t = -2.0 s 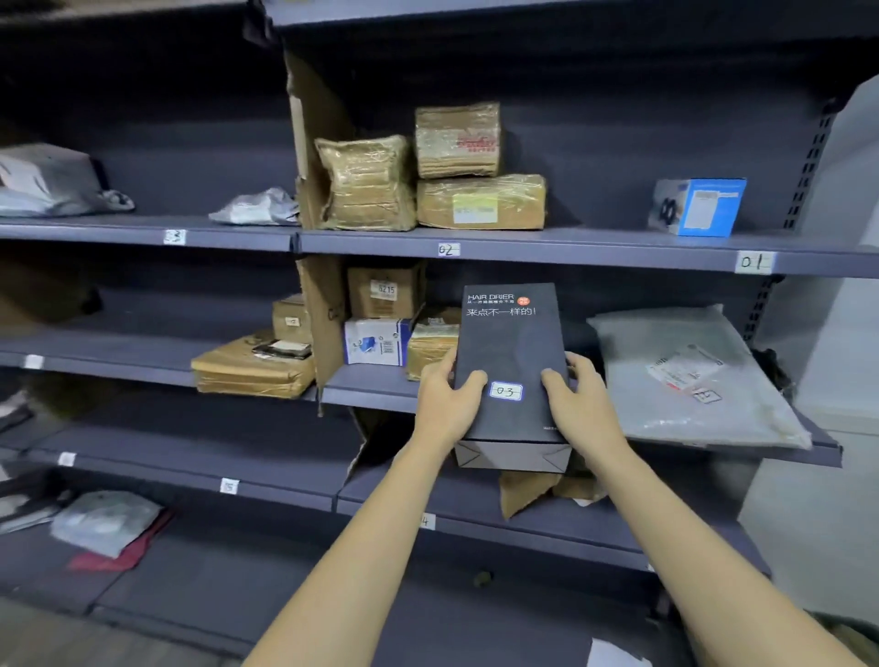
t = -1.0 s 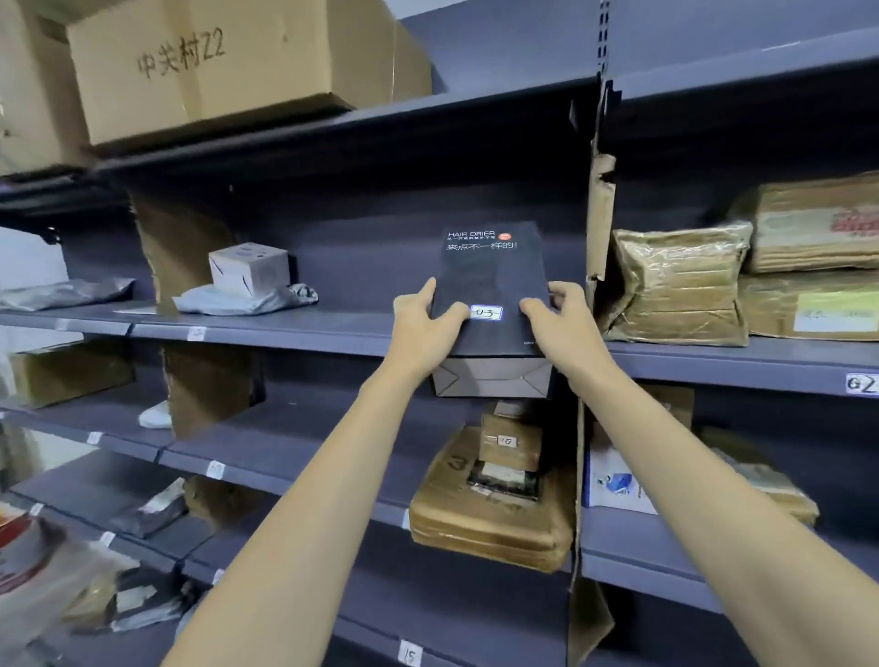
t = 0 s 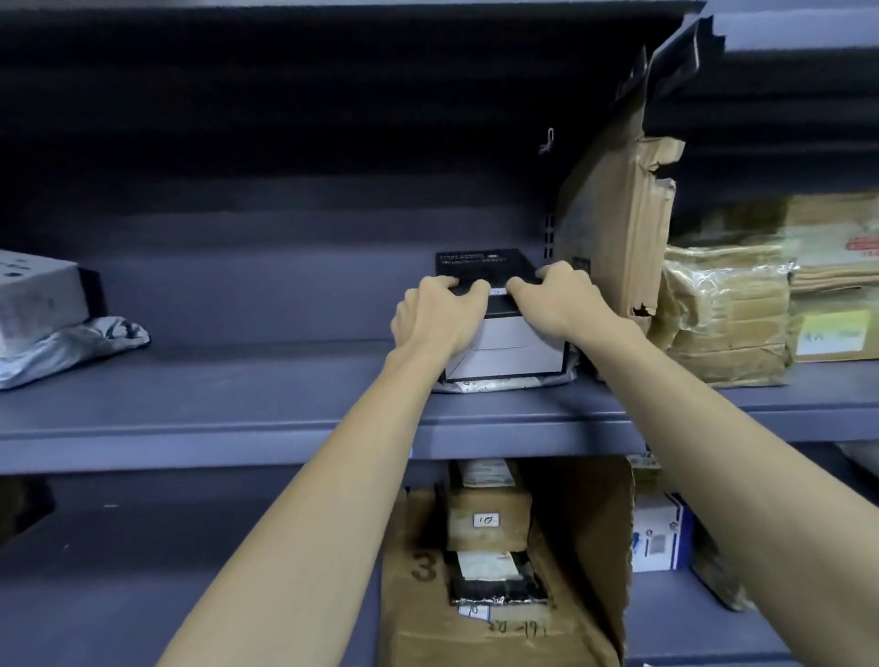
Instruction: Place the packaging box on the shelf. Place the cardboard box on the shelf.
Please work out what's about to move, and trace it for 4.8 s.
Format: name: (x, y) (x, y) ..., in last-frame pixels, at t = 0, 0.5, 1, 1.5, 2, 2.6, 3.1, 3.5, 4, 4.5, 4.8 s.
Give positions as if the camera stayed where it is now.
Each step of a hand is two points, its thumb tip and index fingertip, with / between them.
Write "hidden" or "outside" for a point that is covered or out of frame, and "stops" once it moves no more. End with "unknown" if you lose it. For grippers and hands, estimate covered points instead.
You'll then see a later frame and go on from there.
left hand: (477, 279)/(453, 273) (482, 281)/(455, 281) (533, 294)/(528, 289) outside outside outside outside outside outside outside outside
right hand: (516, 278)/(539, 277) (524, 271)/(543, 273) (573, 291)/(579, 294) outside outside outside outside outside outside outside outside

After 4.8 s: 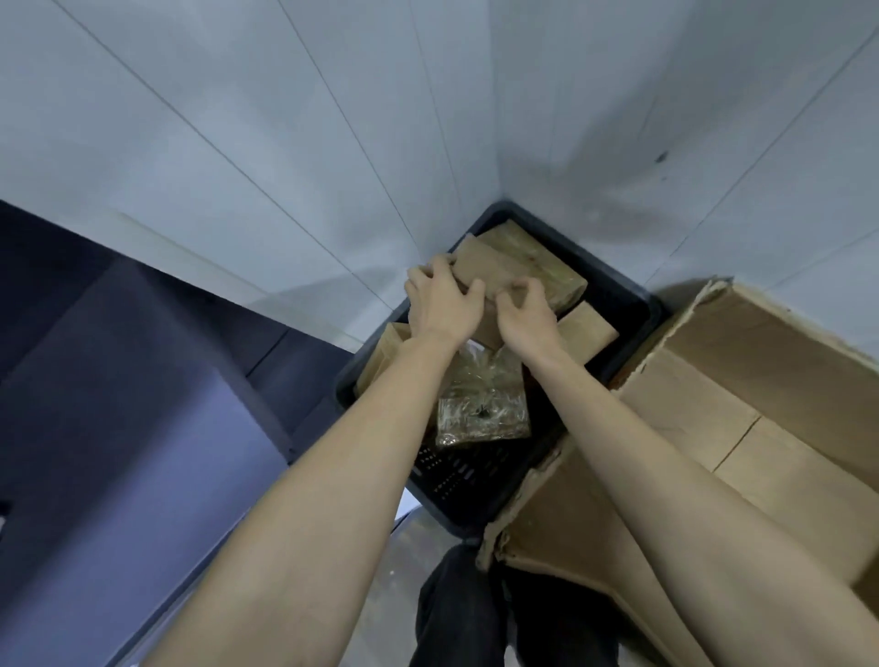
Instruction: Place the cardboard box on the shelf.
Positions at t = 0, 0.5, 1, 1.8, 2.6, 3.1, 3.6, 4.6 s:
small cardboard box labeled 16: (483, 282) outside hidden hidden hidden hidden hidden hidden
left hand: (474, 281)/(453, 264) outside unknown

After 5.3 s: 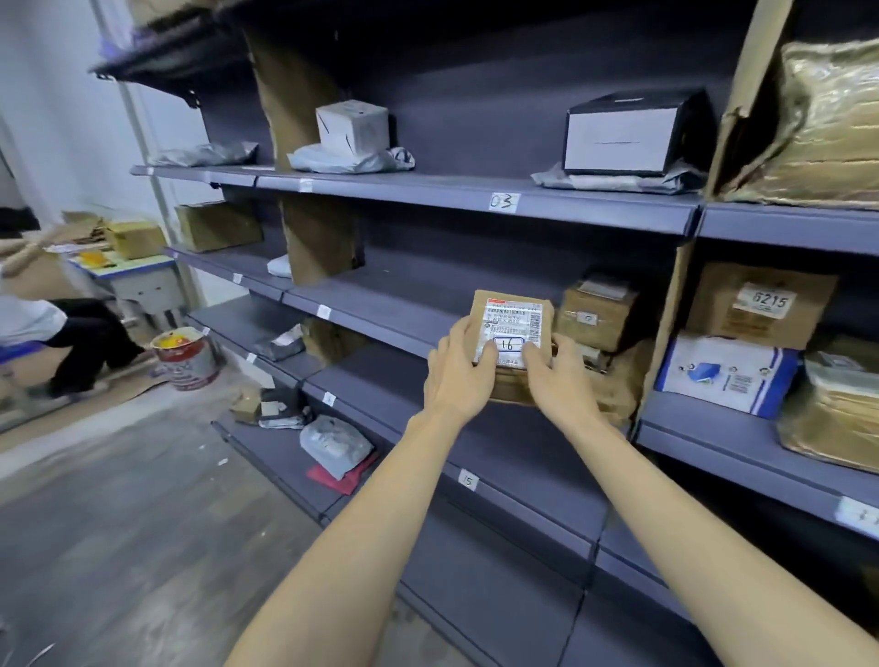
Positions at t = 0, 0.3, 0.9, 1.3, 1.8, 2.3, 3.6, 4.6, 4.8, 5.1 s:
small cardboard box labeled 16: (508, 344) (397, 308) (281, 286) (256, 280) (232, 297) (249, 347) (357, 341) (325, 336) (325, 336) hidden
left hand: (488, 339)/(472, 313) (381, 304)/(372, 288) (274, 285)/(274, 274) (252, 278)/(254, 269) (239, 301)/(247, 294) (270, 362)/(280, 354) (362, 339)/(364, 333) (346, 430)/(361, 430) (357, 500)/(378, 501) outside
right hand: (523, 342)/(529, 337) (413, 308)/(427, 304) (297, 287)/(315, 285) (281, 284)/(293, 287) (265, 307)/(281, 311) (279, 364)/(294, 367) (365, 343)/(377, 345) (349, 436)/(374, 445) (359, 515)/(392, 539) outside

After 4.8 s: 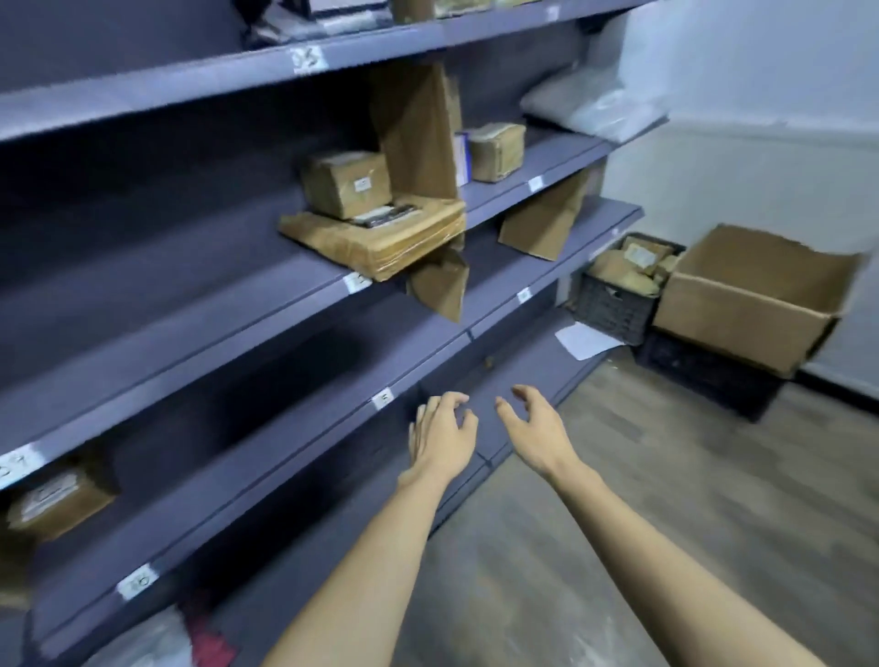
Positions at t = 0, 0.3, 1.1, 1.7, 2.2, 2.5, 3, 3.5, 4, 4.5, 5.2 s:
taped cardboard box labeled 15: (644, 253) (644, 253) (644, 253) (644, 253) (644, 253) (644, 253) (643, 253) (642, 251) (667, 208) (728, 124) (800, 52)
left hand: (468, 411)/(468, 397) (640, 343)/(635, 334) (774, 220)/(780, 204) (737, 185)/(727, 183) (684, 201)/(674, 207) (663, 227)/(657, 231) (643, 252)/(635, 254) (646, 254)/(636, 254) (671, 201)/(662, 205) (721, 123)/(717, 121) (787, 56)/(782, 45)
right hand: (497, 397)/(512, 384) (668, 342)/(680, 335) (817, 205)/(818, 211) (754, 180)/(753, 186) (700, 197)/(702, 204) (674, 221)/(676, 228) (648, 248)/(652, 246) (651, 246)/(654, 240) (681, 199)/(684, 210) (745, 114)/(749, 125) (808, 58)/(809, 72)

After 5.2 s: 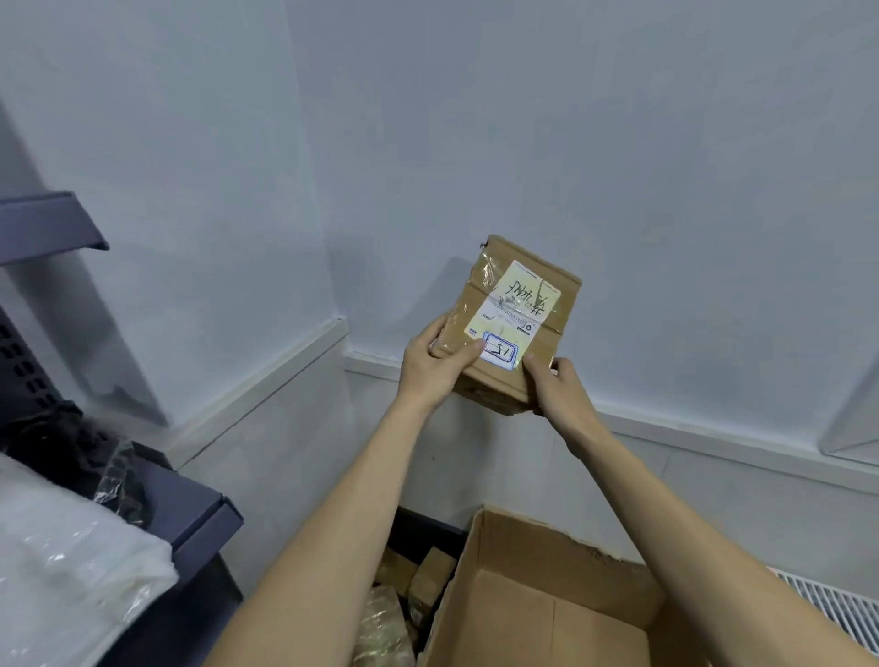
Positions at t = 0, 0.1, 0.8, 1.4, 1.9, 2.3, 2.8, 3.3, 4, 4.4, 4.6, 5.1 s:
taped cardboard box labeled 15: (510, 323) (515, 330) (522, 386) (540, 388) (521, 370) (457, 386) outside hidden hidden hidden hidden hidden
left hand: (485, 347)/(470, 318) (484, 344)/(471, 313) (489, 377)/(498, 337) (510, 366)/(466, 320) (491, 369)/(470, 356) (428, 401)/(392, 360) outside unknown
right hand: (525, 351)/(535, 360) (527, 355)/(555, 351) (525, 399)/(585, 321) (574, 361)/(578, 374) (568, 366)/(570, 373) (492, 403)/(500, 375) outside/(58, 611) unknown

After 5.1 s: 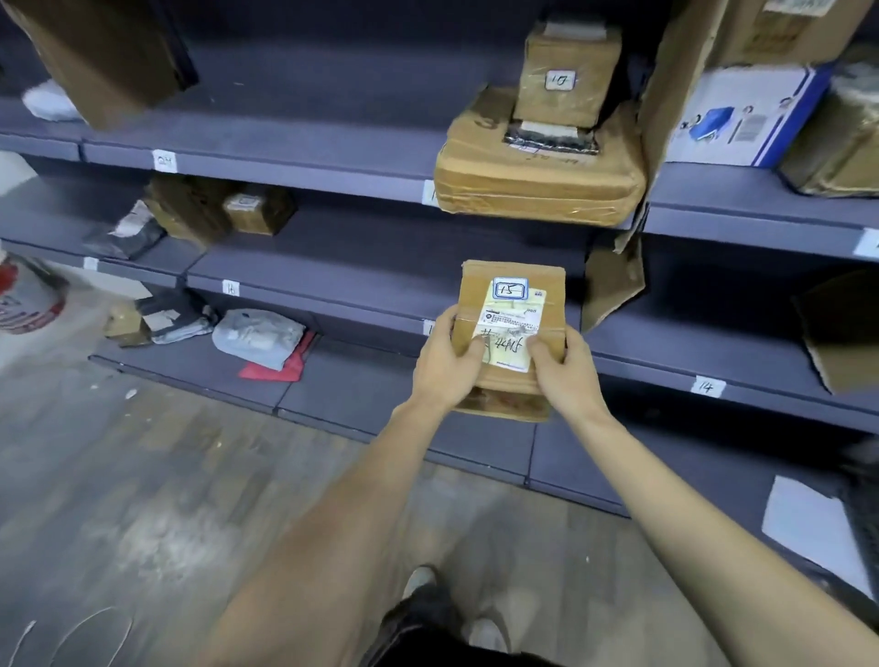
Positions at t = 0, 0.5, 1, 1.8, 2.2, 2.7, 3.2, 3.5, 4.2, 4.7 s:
taped cardboard box labeled 15: (510, 336) (526, 284) (540, 270) (543, 257) (548, 260) (548, 260) (548, 260) (548, 260) hidden hidden
left hand: (481, 338)/(467, 307) (504, 288)/(490, 257) (531, 263)/(520, 250) (525, 249)/(518, 242) (479, 294)/(481, 283) (431, 341)/(437, 316) (824, 519)/(815, 467) outside outside outside
right hand: (529, 334)/(541, 324) (542, 287)/(566, 283) (559, 265)/(574, 258) (553, 266)/(576, 256) (508, 297)/(524, 284) (513, 342)/(538, 318) outside outside outside outside

